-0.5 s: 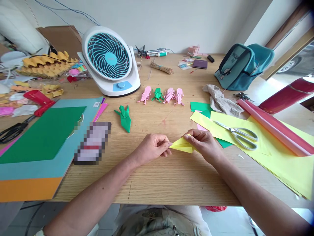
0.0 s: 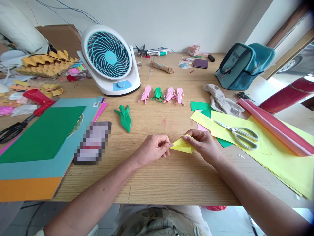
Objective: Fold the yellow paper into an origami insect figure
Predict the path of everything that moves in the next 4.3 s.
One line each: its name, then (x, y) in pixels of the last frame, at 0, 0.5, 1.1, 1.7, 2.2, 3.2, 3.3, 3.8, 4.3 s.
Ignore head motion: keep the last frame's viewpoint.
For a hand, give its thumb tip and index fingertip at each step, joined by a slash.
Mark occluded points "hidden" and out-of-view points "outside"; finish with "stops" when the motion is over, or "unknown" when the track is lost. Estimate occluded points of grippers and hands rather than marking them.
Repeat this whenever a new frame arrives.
folded yellow origami paper: (183, 146) (183, 144) (180, 147) (180, 146) (174, 145) (176, 141) (176, 141) (176, 139) (175, 136)
left hand: (174, 145)/(169, 151) (172, 142)/(168, 147) (173, 143)/(169, 150) (174, 146)/(167, 151) (172, 139)/(166, 146) (177, 141)/(171, 144) (177, 141)/(171, 144) (178, 141)/(174, 144) (177, 142)/(171, 143)
right hand: (182, 137)/(185, 143) (184, 136)/(189, 142) (180, 140)/(186, 145) (182, 137)/(182, 147) (178, 142)/(177, 146) (178, 140)/(182, 145) (179, 140)/(183, 145) (179, 141)/(182, 142) (180, 140)/(180, 143)

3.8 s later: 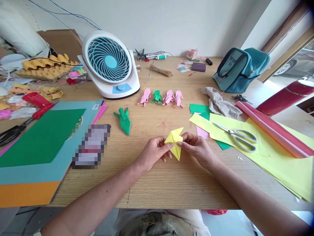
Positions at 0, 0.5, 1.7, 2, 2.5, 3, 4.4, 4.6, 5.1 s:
folded yellow origami paper: (175, 142) (174, 139) (175, 144) (174, 148) (171, 145) (171, 141) (165, 138) (171, 146) (169, 142)
left hand: (177, 144)/(173, 147) (176, 145)/(170, 146) (176, 148)/(171, 149) (177, 148)/(170, 151) (175, 143)/(170, 146) (175, 141)/(169, 144) (169, 135)/(167, 139) (175, 141)/(172, 146) (173, 138)/(168, 144)
right hand: (178, 144)/(181, 145) (179, 143)/(179, 146) (177, 146)/(179, 147) (177, 145)/(181, 147) (185, 133)/(186, 140) (170, 151)/(175, 162) (172, 149)/(175, 166) (172, 148)/(175, 164) (168, 156)/(170, 165)

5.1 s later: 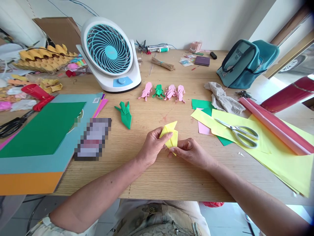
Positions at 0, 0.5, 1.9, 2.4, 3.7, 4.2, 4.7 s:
left hand: (175, 133)/(170, 138) (181, 143)/(173, 142) (174, 132)/(167, 137) (171, 130)/(164, 138) (178, 142)/(173, 142) (174, 134)/(169, 142) (172, 141)/(174, 131)

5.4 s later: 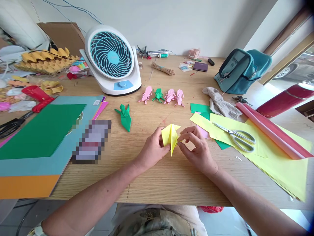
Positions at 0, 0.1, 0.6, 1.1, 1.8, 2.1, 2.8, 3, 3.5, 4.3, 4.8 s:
folded yellow origami paper: (171, 137) (171, 136) (173, 136) (172, 146) (173, 148) (175, 148) (173, 149) (173, 149) (167, 153) (168, 155) (172, 155)
left hand: (174, 144)/(171, 130) (175, 145)/(171, 128) (175, 142)/(167, 122) (170, 140)/(171, 132) (173, 140)/(170, 141) (174, 141)/(172, 141) (171, 142)/(171, 141) (170, 142)/(170, 141) (170, 145)/(172, 142) (172, 147)/(174, 140) (176, 157)/(184, 143)
right hand: (181, 142)/(179, 141) (182, 141)/(181, 142) (183, 135)/(185, 134) (177, 142)/(179, 137) (177, 140)/(181, 141) (176, 139)/(182, 140) (184, 132)/(191, 139) (188, 130)/(191, 139) (183, 147)/(177, 143) (177, 153)/(176, 148) (176, 150)/(181, 125)

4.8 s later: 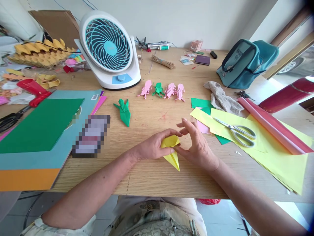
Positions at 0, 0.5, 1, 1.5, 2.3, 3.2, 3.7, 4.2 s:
folded yellow origami paper: (171, 150) (171, 150) (169, 149) (169, 150) (169, 143) stops
left hand: (176, 151)/(183, 138) (178, 150)/(182, 139) (170, 152)/(181, 142) (172, 150)/(180, 142) (169, 142)/(178, 135) (169, 142)/(177, 138) stops
right hand: (175, 145)/(181, 119) (176, 145)/(172, 130) (179, 152)/(173, 151) (182, 146)/(182, 147) (181, 140)/(180, 134) (180, 139)/(181, 137) (182, 138)/(181, 136) (186, 141)/(185, 140)

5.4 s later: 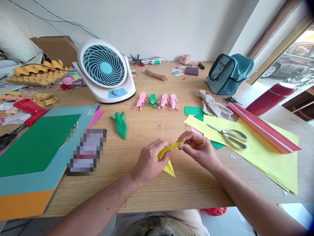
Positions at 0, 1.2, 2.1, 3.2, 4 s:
folded yellow origami paper: (168, 156) (166, 157) (166, 162) (171, 175) (169, 175)
right hand: (179, 147)/(179, 145) (180, 149)/(180, 149) (174, 150)/(174, 149) (169, 152)/(171, 154) (170, 153)/(172, 155)

